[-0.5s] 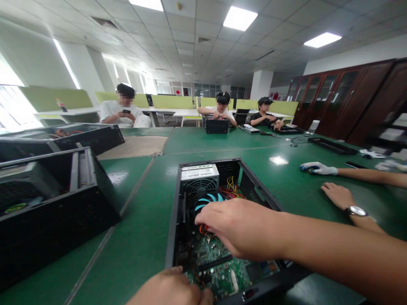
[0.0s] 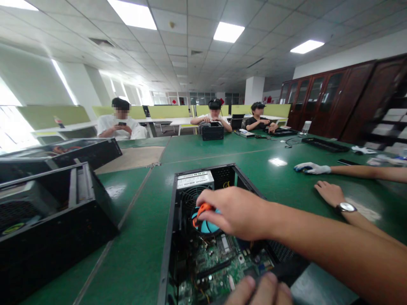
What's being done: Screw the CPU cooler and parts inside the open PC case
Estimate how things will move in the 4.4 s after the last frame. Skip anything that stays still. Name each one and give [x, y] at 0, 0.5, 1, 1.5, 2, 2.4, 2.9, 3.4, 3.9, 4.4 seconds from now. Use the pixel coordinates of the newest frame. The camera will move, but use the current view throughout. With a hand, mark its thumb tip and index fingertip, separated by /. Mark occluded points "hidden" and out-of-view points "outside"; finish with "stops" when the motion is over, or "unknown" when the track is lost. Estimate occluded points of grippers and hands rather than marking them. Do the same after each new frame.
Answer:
orange and black screwdriver: [202, 212] [273, 202] [256, 217] [261, 225] [261, 228] [260, 226] [265, 224] [266, 247] [269, 257] [318, 221]
open black PC case with dark CPU fan: [212, 131] [212, 131] [212, 131] [212, 131] [212, 131] [212, 131] [212, 131] [212, 131] [225, 171] [230, 228]
open black PC case with turquoise CPU fan: hidden [219, 205] [214, 127] stops
right hand: [200, 219]/[200, 210] [268, 192]/[270, 196] [250, 204]/[250, 204] [250, 217]/[248, 212] [250, 219]/[246, 214] [250, 217]/[246, 212] [258, 208]/[252, 202] [253, 231]/[249, 223] [266, 259]/[259, 241] [338, 207]/[324, 187]

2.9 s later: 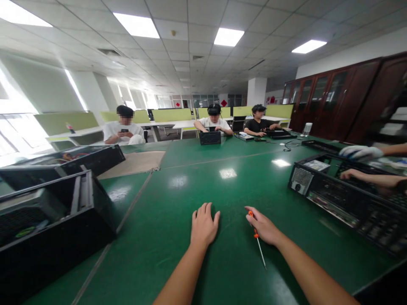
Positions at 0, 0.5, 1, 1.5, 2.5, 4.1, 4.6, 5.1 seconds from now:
orange and black screwdriver: [256, 233] [253, 256] [251, 269] [282, 239] [220, 201] [323, 258] [338, 266] [353, 274]
open black PC case with dark CPU fan: [347, 199] [347, 199] [219, 177] [212, 239] [199, 248] [198, 219] [190, 140] [190, 140]
open black PC case with turquoise CPU fan: [210, 137] [210, 137] [210, 137] [210, 137] [210, 137] [210, 137] [243, 186] [208, 205]
left hand: [217, 213]/[213, 205] [202, 206]/[200, 200] [219, 192]/[213, 187] outside outside/[195, 298] [216, 286]/[238, 269] [233, 181]/[231, 173] [233, 225]/[222, 223]
right hand: [249, 217]/[245, 210] [241, 240]/[239, 232] [247, 270]/[243, 251] [300, 227]/[290, 206] [223, 202]/[215, 193] [329, 233]/[309, 226] unknown

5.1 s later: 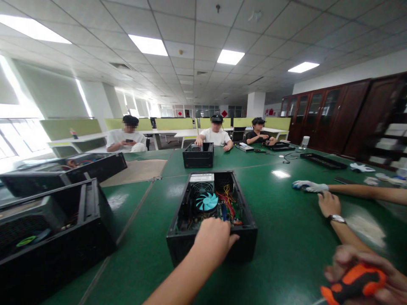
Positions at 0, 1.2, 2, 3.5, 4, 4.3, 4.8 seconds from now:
orange and black screwdriver: [350, 286] [225, 222] [198, 233] hidden hidden hidden outside
open black PC case with turquoise CPU fan: [212, 216] [190, 230] [180, 234] [199, 159] stops
left hand: [237, 237]/[225, 235] outside [263, 301]/[257, 304] [214, 202]/[215, 196] [182, 223]/[180, 227] [174, 225]/[174, 235] [175, 226]/[175, 221]
right hand: [340, 246]/[330, 223] [228, 224]/[221, 219] [204, 233]/[195, 232] unknown

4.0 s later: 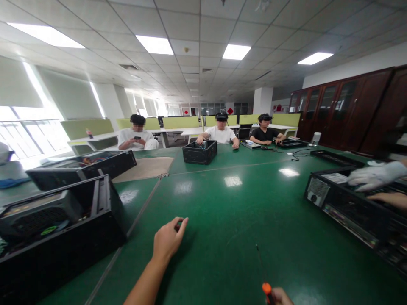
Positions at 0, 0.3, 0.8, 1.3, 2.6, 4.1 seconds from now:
orange and black screwdriver: hidden hidden outside outside hidden [229, 227]
open black PC case with dark CPU fan: [359, 212] [359, 212] [359, 212] [359, 212] [232, 265] [217, 275]
left hand: [187, 218]/[185, 222] [179, 220]/[180, 230] [180, 221]/[180, 216] [180, 221]/[181, 215] [201, 287]/[210, 258] [184, 219]/[186, 239]

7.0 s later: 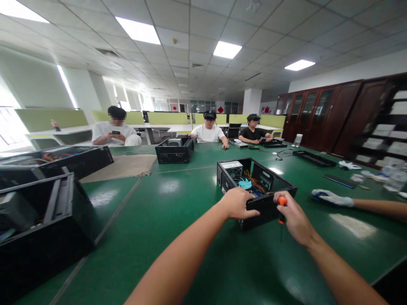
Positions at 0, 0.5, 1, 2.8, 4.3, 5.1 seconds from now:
orange and black screwdriver: [282, 213] [272, 204] [206, 239] [267, 235] [213, 265] [210, 271]
open black PC case with dark CPU fan: [175, 151] [175, 151] [175, 151] [175, 151] [175, 151] [234, 166]
open black PC case with turquoise CPU fan: [254, 190] [236, 234] outside [193, 242] [209, 141] [209, 141]
left hand: [259, 209]/[252, 205] [216, 269]/[203, 281] outside [210, 283]/[219, 253] [175, 225]/[174, 242] [231, 176]/[229, 163]
right hand: [278, 203]/[276, 201] [286, 206]/[282, 190] [211, 238]/[202, 231] [283, 226]/[274, 216] [196, 277]/[204, 275] [194, 293]/[201, 279]

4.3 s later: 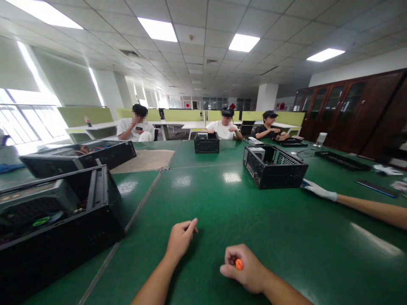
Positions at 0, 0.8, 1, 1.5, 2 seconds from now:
orange and black screwdriver: [239, 264] [235, 269] [241, 265] [268, 248] [260, 222]
open black PC case with dark CPU fan: [274, 167] [258, 164] [258, 163] [259, 193] [242, 266]
left hand: [198, 219]/[196, 235] [252, 174]/[249, 160] [258, 173]/[252, 161] [256, 214]/[240, 208] outside
right hand: [222, 273]/[230, 272] [220, 289]/[226, 276] unknown

